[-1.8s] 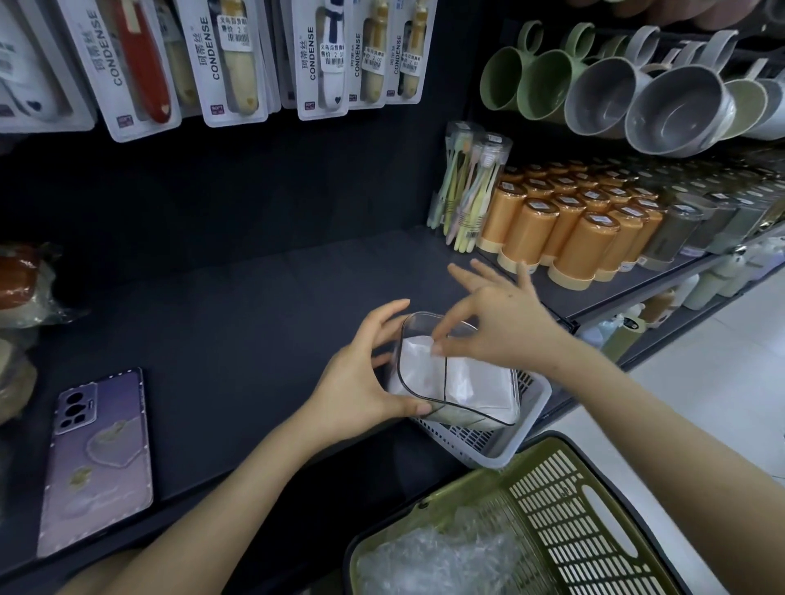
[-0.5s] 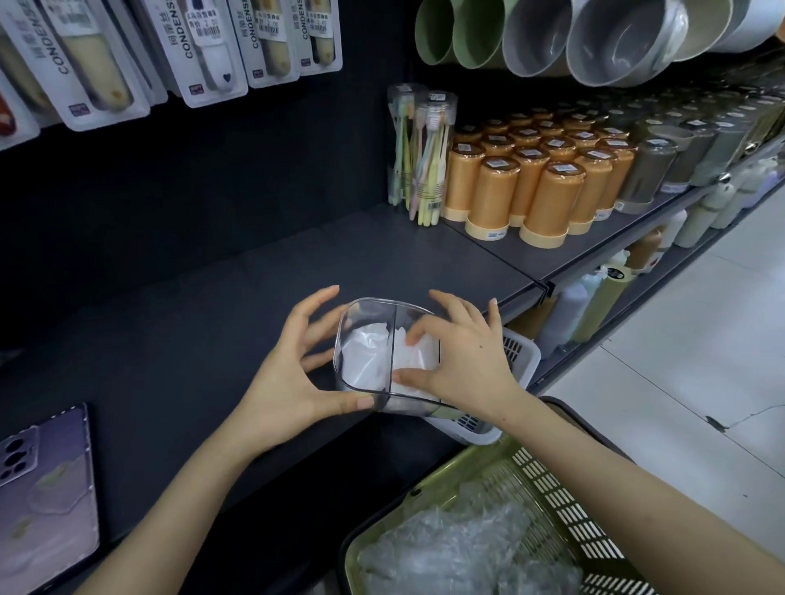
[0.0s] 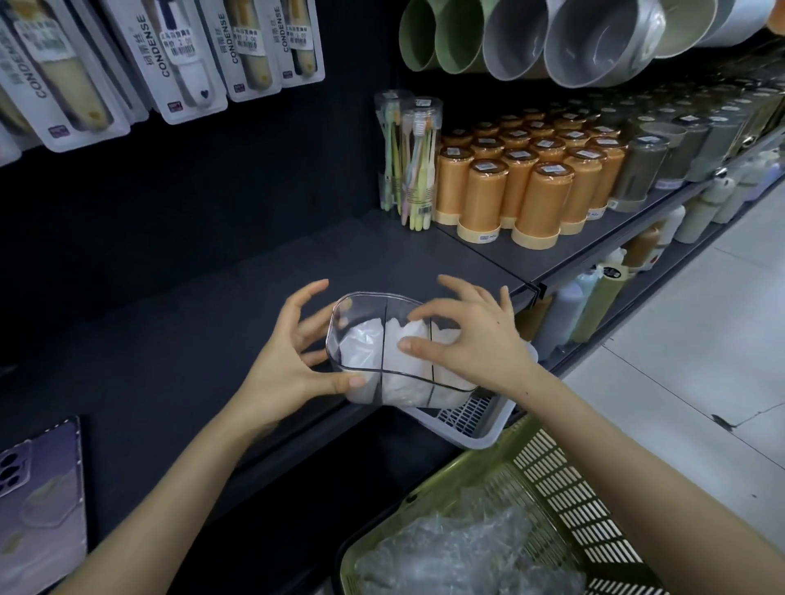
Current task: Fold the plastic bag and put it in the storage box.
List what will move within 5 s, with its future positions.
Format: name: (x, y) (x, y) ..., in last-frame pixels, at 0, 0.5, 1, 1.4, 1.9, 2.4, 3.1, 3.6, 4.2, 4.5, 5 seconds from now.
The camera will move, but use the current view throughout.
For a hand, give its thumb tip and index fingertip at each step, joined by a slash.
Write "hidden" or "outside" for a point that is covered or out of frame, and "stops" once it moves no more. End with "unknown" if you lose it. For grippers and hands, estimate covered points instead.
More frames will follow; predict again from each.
clear divided storage box: (402, 352) (411, 281) (405, 274) stops
translucent plastic bag: hidden hidden outside outside (450, 535) (416, 474) (372, 485) (309, 491) (342, 545) (354, 562) (282, 536)
left hand: (375, 388)/(337, 283) (385, 297)/(348, 239) (364, 410)/(334, 354) (353, 426)/(335, 378) (337, 416)/(335, 399) (388, 530)/(364, 420) (239, 429)/(266, 459) (204, 421)/(262, 416) (304, 506)/(318, 421) (279, 445)/(265, 476) (204, 439)/(179, 483)
right hand: (399, 338)/(405, 316) (503, 367)/(513, 363) (479, 544)/(491, 533) outside (480, 513)/(489, 533) (446, 374)/(462, 408) (485, 382)/(510, 430) (383, 477)/(388, 485) (384, 436)/(382, 461) (420, 478)/(408, 422) (423, 451)/(421, 431)

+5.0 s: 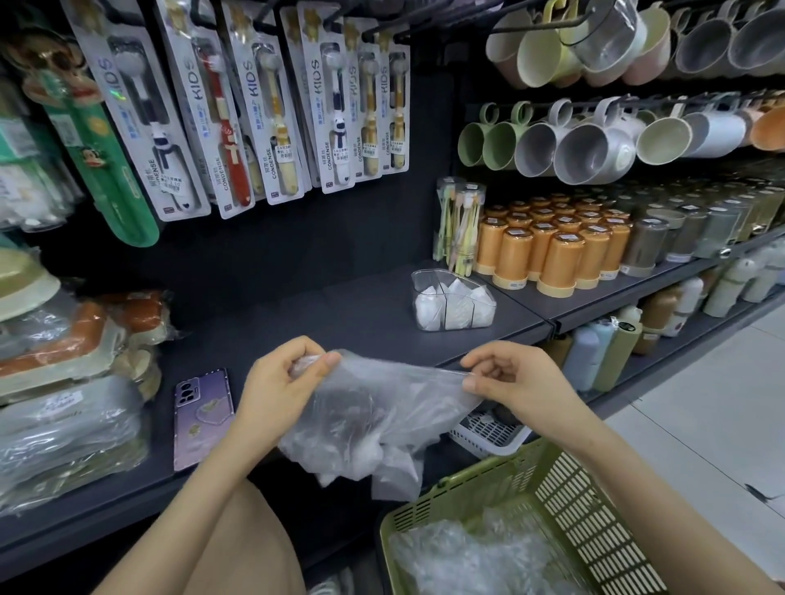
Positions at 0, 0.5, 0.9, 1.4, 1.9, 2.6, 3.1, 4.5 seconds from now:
translucent plastic bag: (374, 417) (353, 397) (335, 383) (303, 376) (312, 382) (319, 377) (336, 355) (343, 349)
left hand: (344, 351)/(327, 374) (395, 311)/(388, 324) (301, 288)/(295, 308) (229, 292)/(227, 307) (227, 297)/(238, 298) (240, 301)/(247, 311) (252, 295)/(270, 328) (245, 385)/(252, 383)
right hand: (459, 383)/(459, 368) (381, 293)/(377, 283) (374, 402)/(372, 355) (403, 383)/(416, 377) (441, 341)/(452, 352) (446, 277)/(443, 266) (382, 377)/(390, 370) (444, 364)/(439, 335)

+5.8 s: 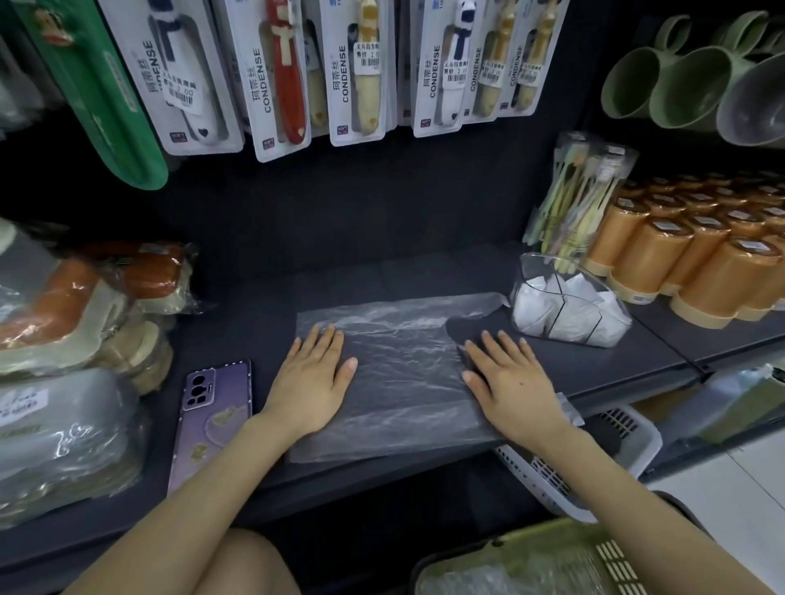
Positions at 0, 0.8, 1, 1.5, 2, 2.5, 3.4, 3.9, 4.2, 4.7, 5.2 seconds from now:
translucent plastic bag: (402, 378) (383, 386) (384, 387) (382, 385) (394, 398) (391, 371) (395, 382) (413, 380) (407, 378) (415, 387) (423, 378)
left hand: (352, 355)/(338, 322) (346, 327)/(326, 300) (344, 333)/(324, 304) (342, 399)/(346, 395) (295, 421)/(319, 403) (310, 348)/(292, 357) (356, 380)/(347, 329) (366, 389)/(348, 333) (362, 393)/(362, 338) (363, 389)/(363, 339) (373, 403)/(364, 381)
right hand: (460, 360)/(467, 358) (376, 327)/(383, 300) (407, 321)/(408, 300) (442, 461)/(437, 429) (460, 420)/(471, 438) (427, 341)/(422, 351) (421, 362)/(432, 362) (521, 319)/(518, 329) (377, 370)/(387, 355) (478, 389)/(484, 351) (452, 392)/(454, 402)

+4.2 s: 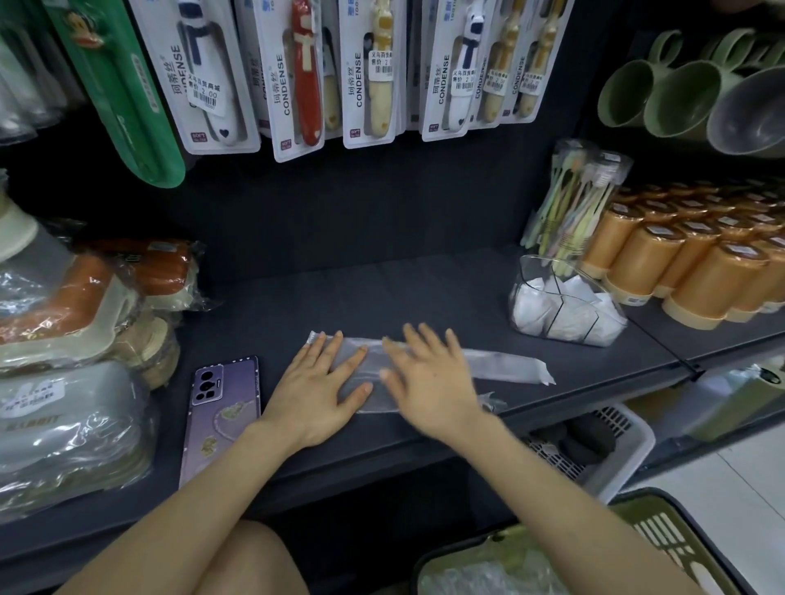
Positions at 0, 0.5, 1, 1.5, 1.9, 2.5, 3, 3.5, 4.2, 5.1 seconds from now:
translucent plastic bag: (411, 374) (419, 383) (428, 374) (429, 370) (426, 372) (438, 370) (444, 373) (459, 386) (438, 386) (406, 382)
left hand: (370, 387)/(366, 335) (369, 384)/(368, 337) (381, 396)/(369, 377) (348, 356)/(350, 368) (355, 343)/(349, 322) (408, 372)/(393, 335) (414, 375)/(395, 336) (419, 376)/(398, 325) (460, 394)/(456, 411) (393, 353)/(395, 343)
right hand: (383, 366)/(390, 353) (481, 384)/(486, 349) (456, 387)/(457, 398) (451, 347)/(463, 368) (450, 348)/(464, 368) (468, 321)/(466, 313) (505, 373)/(493, 343) (540, 398)/(557, 419) (567, 345)/(547, 351) (441, 398)/(439, 398)

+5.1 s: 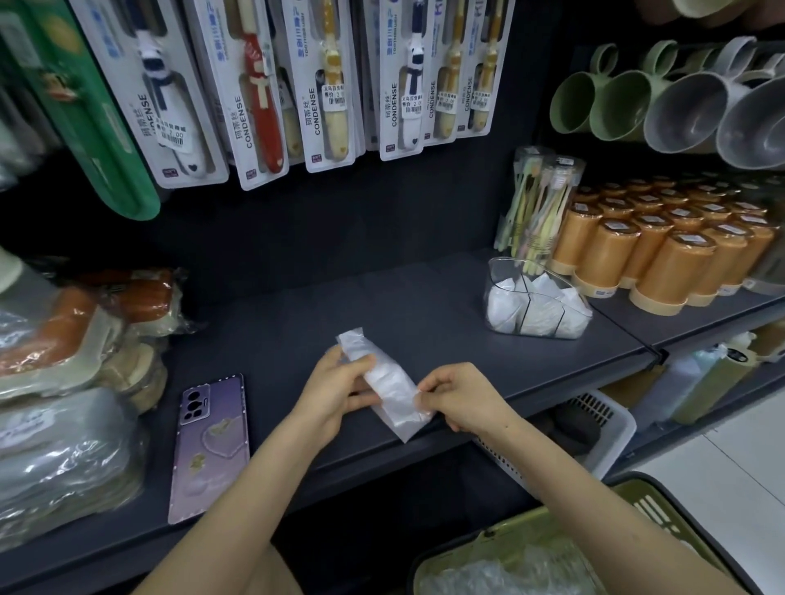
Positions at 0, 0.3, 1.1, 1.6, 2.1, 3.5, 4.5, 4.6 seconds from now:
translucent plastic bag: (386, 386) (383, 384) (405, 382) (407, 386) (408, 385) (448, 411) (550, 364) (565, 356)
left hand: (373, 360)/(374, 350) (335, 336)/(327, 320) (402, 375)/(397, 345) (368, 367)/(372, 338) (369, 369)/(363, 336) (436, 387)/(446, 379) (500, 337)/(494, 299) (501, 319)/(478, 271)
right hand: (420, 399)/(418, 399) (420, 397)/(414, 399) (424, 389)/(423, 377) (443, 393)/(448, 388) (443, 390)/(448, 401) (459, 393)/(452, 387) (566, 343)/(576, 351) (582, 335)/(591, 343)

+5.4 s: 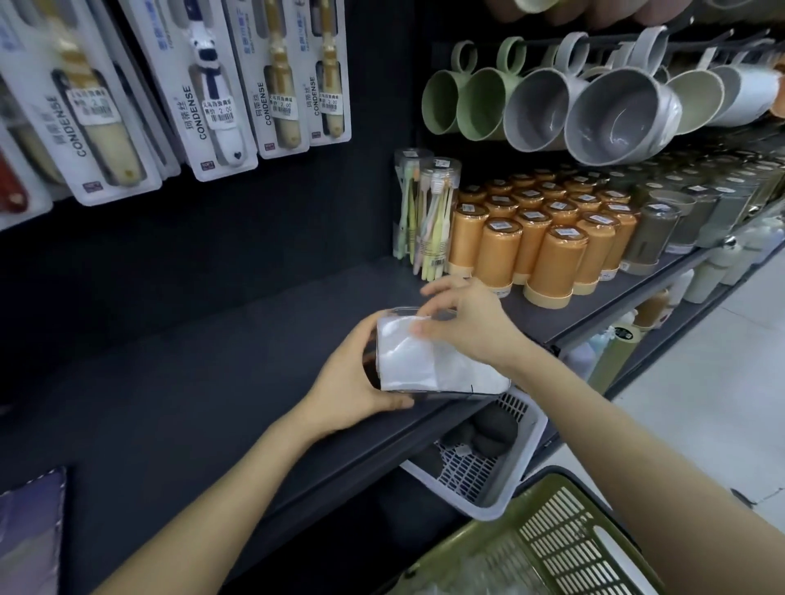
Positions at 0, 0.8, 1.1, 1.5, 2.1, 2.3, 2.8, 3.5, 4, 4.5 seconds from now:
clear divided storage box: (435, 358) (423, 398) (420, 408) (424, 414) (424, 409) (426, 401) (433, 331) stops
translucent plastic bag: (408, 355) (389, 405) (394, 408) (394, 413) (387, 402) (391, 401) (404, 342) (402, 348) stops
left hand: (413, 403)/(399, 315) (405, 453)/(383, 347) (409, 461)/(386, 350) (409, 463)/(390, 355) (414, 465)/(394, 350) (412, 452)/(391, 346) (414, 356)/(392, 299) (379, 500)/(377, 428) (375, 491)/(380, 428) outside/(436, 523)
right hand: (407, 324)/(409, 320) (400, 390)/(403, 365) (388, 444)/(402, 394) (386, 431)/(400, 391) (384, 412)/(400, 380) (395, 407)/(408, 377) (526, 469)/(531, 465) outside outside (491, 569)/outside

